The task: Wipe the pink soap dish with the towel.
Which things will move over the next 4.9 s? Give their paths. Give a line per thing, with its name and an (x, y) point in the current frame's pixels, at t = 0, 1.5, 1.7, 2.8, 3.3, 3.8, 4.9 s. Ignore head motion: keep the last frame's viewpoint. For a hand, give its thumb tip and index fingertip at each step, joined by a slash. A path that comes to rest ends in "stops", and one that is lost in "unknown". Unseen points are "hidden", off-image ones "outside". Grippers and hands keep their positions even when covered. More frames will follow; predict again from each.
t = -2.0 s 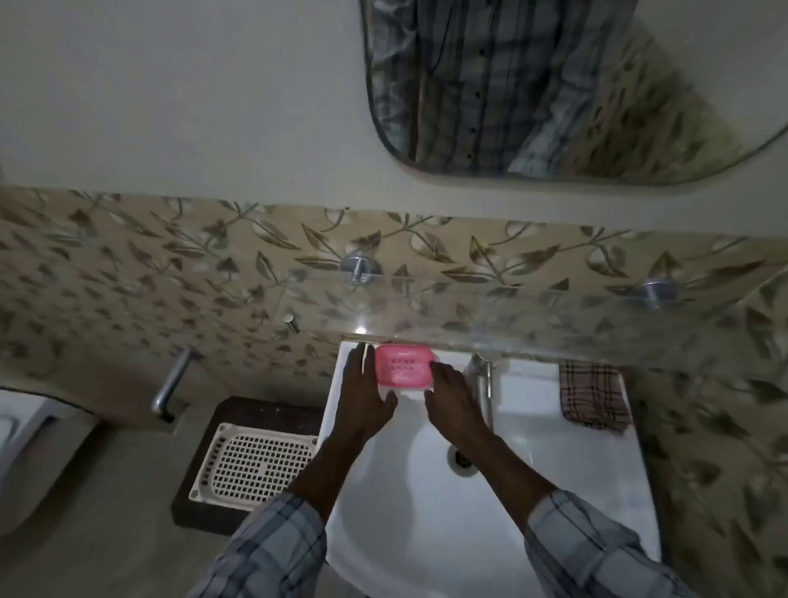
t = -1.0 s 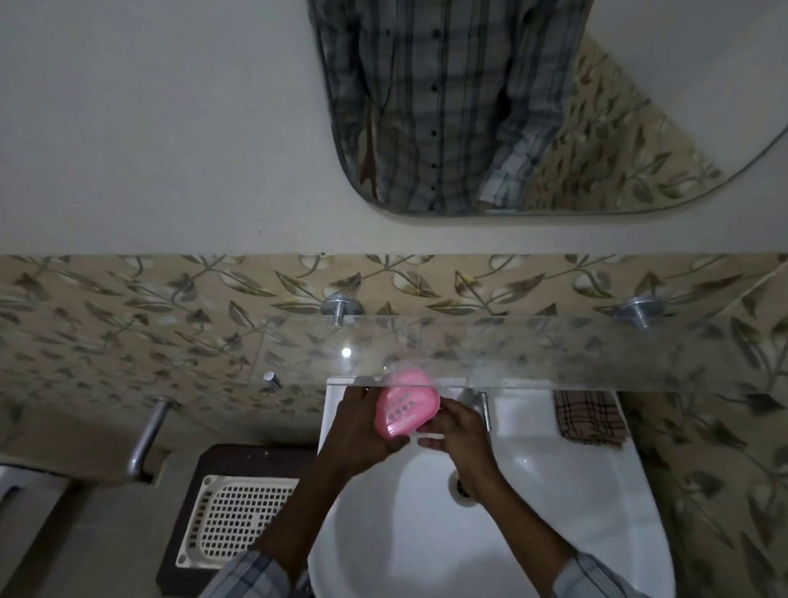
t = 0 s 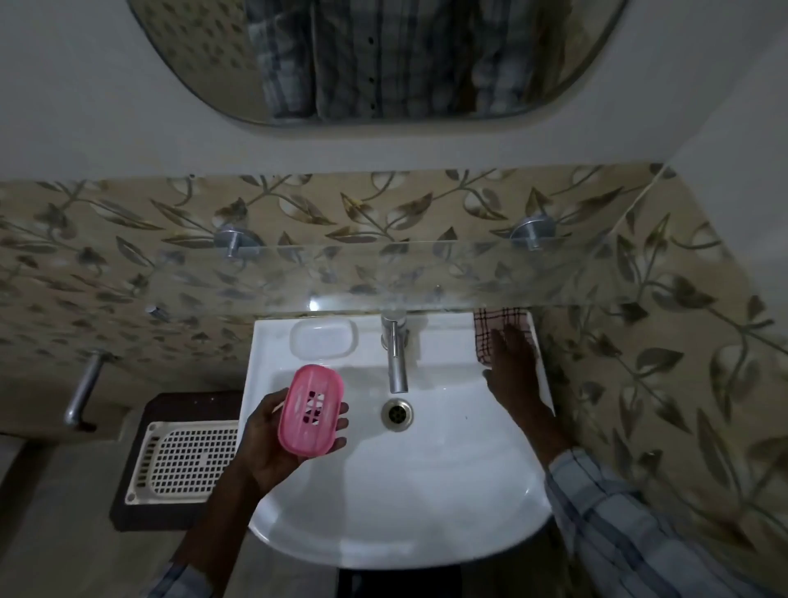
pink soap dish: (311, 409) (295, 389) (302, 382) (319, 394) (326, 399) (322, 393) (325, 370)
plaid towel: (504, 335) (291, 419) (318, 401) (361, 384) (321, 408) (314, 406) (334, 383)
left hand: (297, 394)/(338, 400) (297, 355)/(325, 380) (309, 351)/(336, 373) (320, 362)/(353, 383) (328, 359)/(356, 383) (315, 356)/(353, 379) (291, 343)/(326, 346)
right hand: (486, 370)/(496, 330) (331, 425)/(299, 413) (329, 428)/(308, 412) (381, 405)/(354, 391) (357, 404)/(317, 381) (350, 418)/(303, 394) (344, 379)/(341, 349)

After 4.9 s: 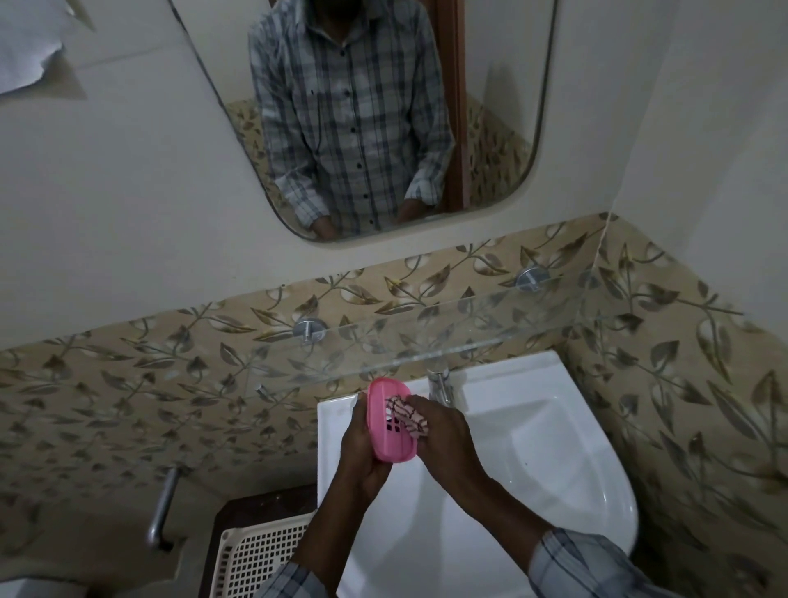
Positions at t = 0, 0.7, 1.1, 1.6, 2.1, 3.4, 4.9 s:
plaid towel: (408, 417) (418, 414) (408, 404) (412, 427) (397, 422) (389, 425) (414, 419)
left hand: (363, 400)/(389, 402) (373, 399)/(406, 411) (370, 397)/(402, 406) (378, 400)/(405, 402) (378, 399)/(414, 409) (369, 405)/(408, 406) (373, 396)/(408, 411)
right hand: (412, 419)/(405, 395) (437, 433)/(409, 425) (437, 420)/(403, 397) (412, 423)/(413, 418) (412, 443)/(387, 426) (404, 491)/(390, 404) (428, 442)/(404, 443)

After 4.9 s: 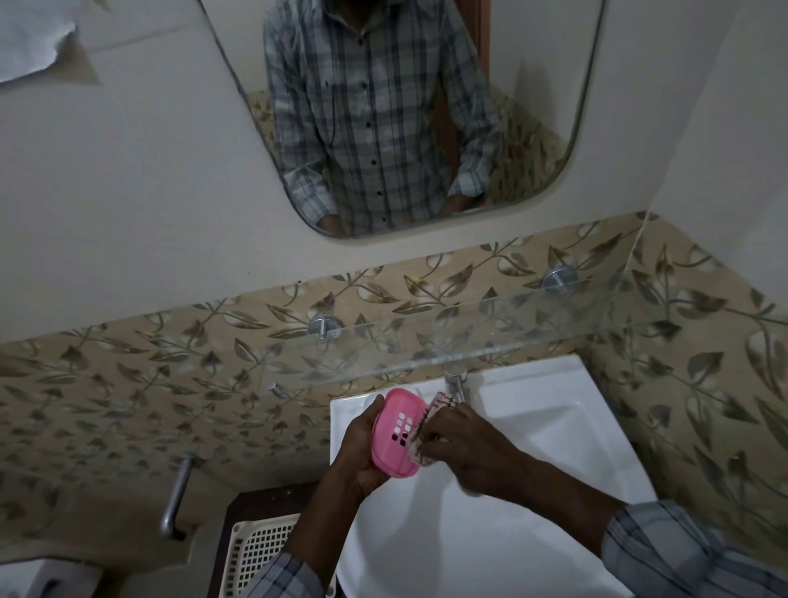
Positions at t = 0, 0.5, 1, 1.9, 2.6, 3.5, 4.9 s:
pink soap dish: (400, 433) (389, 419) (399, 434) (407, 430) (406, 426) (406, 453) (404, 438)
plaid towel: (432, 424) (462, 438) (463, 414) (414, 459) (426, 455) (417, 431) (413, 454)
left hand: (389, 398)/(425, 415) (371, 390)/(408, 399) (386, 399)/(418, 413) (394, 398)/(420, 414) (389, 395)/(410, 404) (387, 422)/(417, 434) (395, 408)/(429, 435)
right hand: (446, 449)/(421, 450) (454, 423)/(456, 412) (460, 425)/(456, 403) (413, 460)/(410, 457) (430, 466)/(421, 456) (433, 425)/(413, 418) (426, 467)/(405, 464)

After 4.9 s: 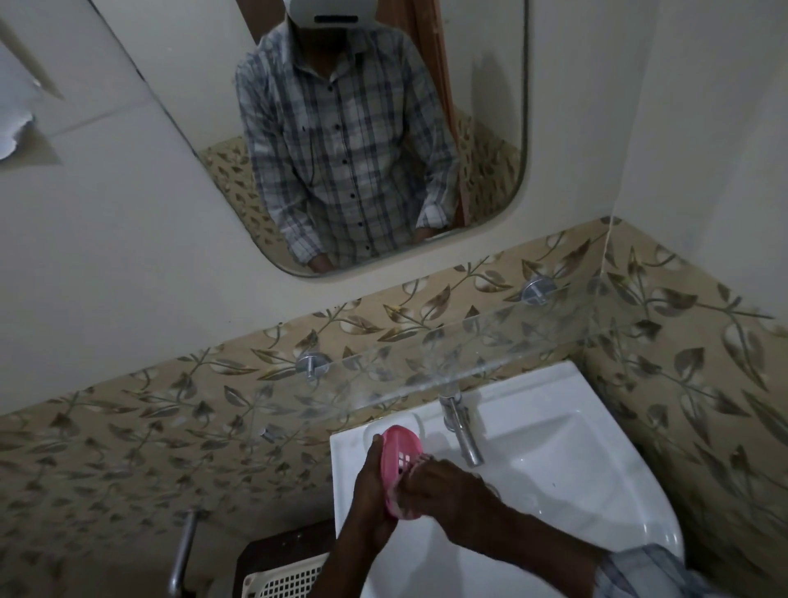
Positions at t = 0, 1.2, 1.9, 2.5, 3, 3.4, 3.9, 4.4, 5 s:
pink soap dish: (401, 470) (412, 477) (401, 483) (401, 483) (401, 479) (417, 493) (411, 472) (383, 460) (416, 443)
plaid towel: (411, 486) (444, 481) (404, 494) (431, 460) (437, 441) (415, 489) (438, 491) (458, 479) (459, 529)
left hand: (389, 440)/(427, 463) (411, 455)/(373, 429) (399, 456)/(430, 478) (394, 447)/(431, 470) (389, 441)/(426, 461) (413, 456)/(441, 471) (392, 445)/(417, 449) (354, 449)/(393, 439) (400, 427)/(396, 419)
right hand: (426, 499)/(403, 498) (417, 440)/(428, 450) (399, 524)/(394, 482) (450, 465)/(429, 469) (423, 443)/(414, 430) (439, 491)/(409, 494) (419, 451)/(431, 446) (455, 453)/(451, 455) (428, 469)/(433, 488)

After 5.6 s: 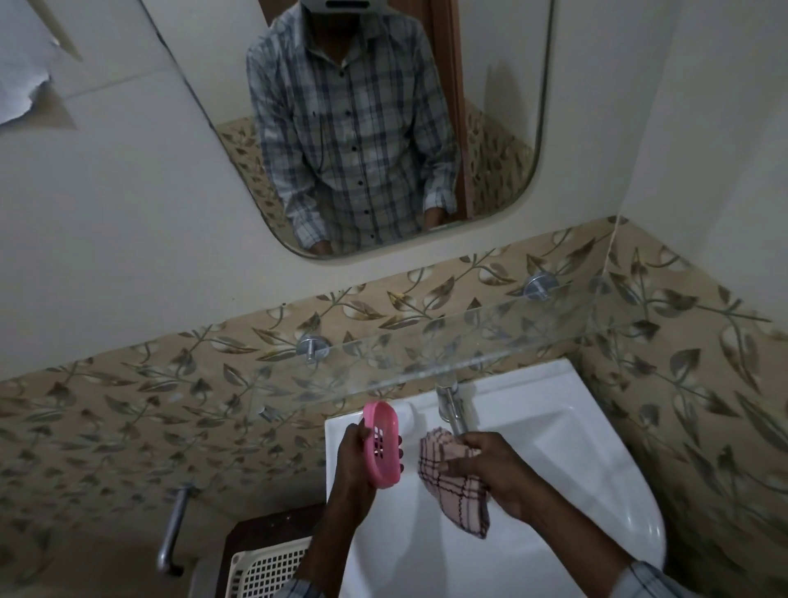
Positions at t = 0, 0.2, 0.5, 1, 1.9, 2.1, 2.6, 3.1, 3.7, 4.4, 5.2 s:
pink soap dish: (383, 444) (389, 447) (382, 450) (388, 472) (396, 461) (392, 461) (404, 449) (377, 447) (380, 441) (387, 453) (398, 453)
plaid towel: (454, 478) (451, 466) (422, 441) (412, 460) (435, 421) (425, 430) (448, 443) (467, 435) (398, 457) (396, 460) (402, 468)
left hand: (367, 432)/(385, 432) (372, 434)/(400, 438) (363, 422)/(402, 433) (378, 435)/(412, 444) (382, 435)/(410, 441) (386, 434)/(412, 439) (386, 432)/(418, 436) (358, 432)/(391, 424) (364, 436)/(389, 419) (368, 429)/(410, 429) (382, 435)/(414, 437)
right hand: (440, 471)/(439, 454) (440, 450)/(444, 433) (425, 453)/(412, 433) (416, 461)/(408, 465) (420, 451)/(419, 452) (418, 456)/(409, 457) (424, 486)/(417, 480) (456, 422)/(451, 401) (385, 475)/(390, 438) (423, 474)/(402, 458) (434, 469)/(418, 463)

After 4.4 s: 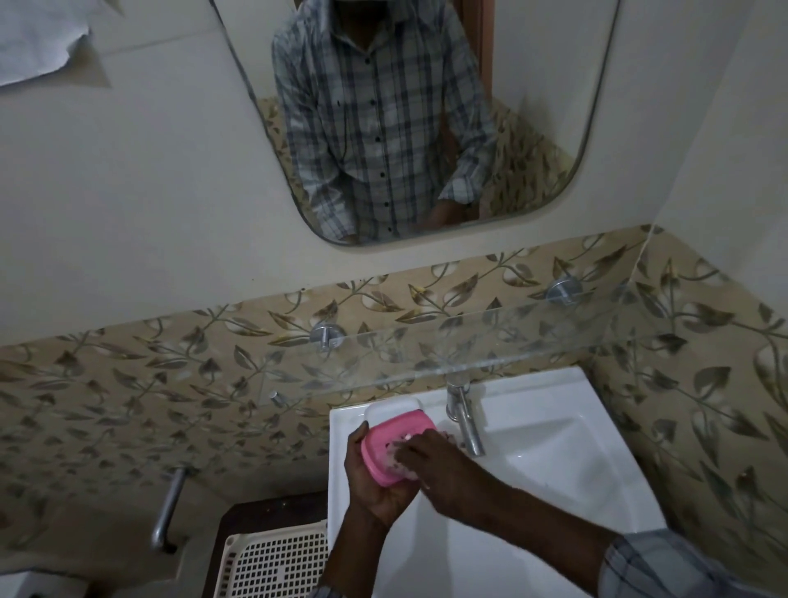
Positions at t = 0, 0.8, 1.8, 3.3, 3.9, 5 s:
pink soap dish: (398, 448) (408, 449) (411, 439) (392, 461) (411, 470) (416, 468)
plaid towel: (406, 455) (413, 464) (420, 453) (458, 433) (453, 471) (485, 412)
left hand: (380, 422)/(421, 425) (393, 429)/(424, 433) (380, 419)/(432, 427) (347, 433)/(409, 439) (424, 471)/(425, 451) (395, 436)/(436, 453)
right hand: (432, 472)/(412, 454) (445, 468)/(429, 460) (413, 471)/(413, 444) (464, 416)/(465, 410) (450, 426)/(449, 439) (486, 407)/(484, 388)

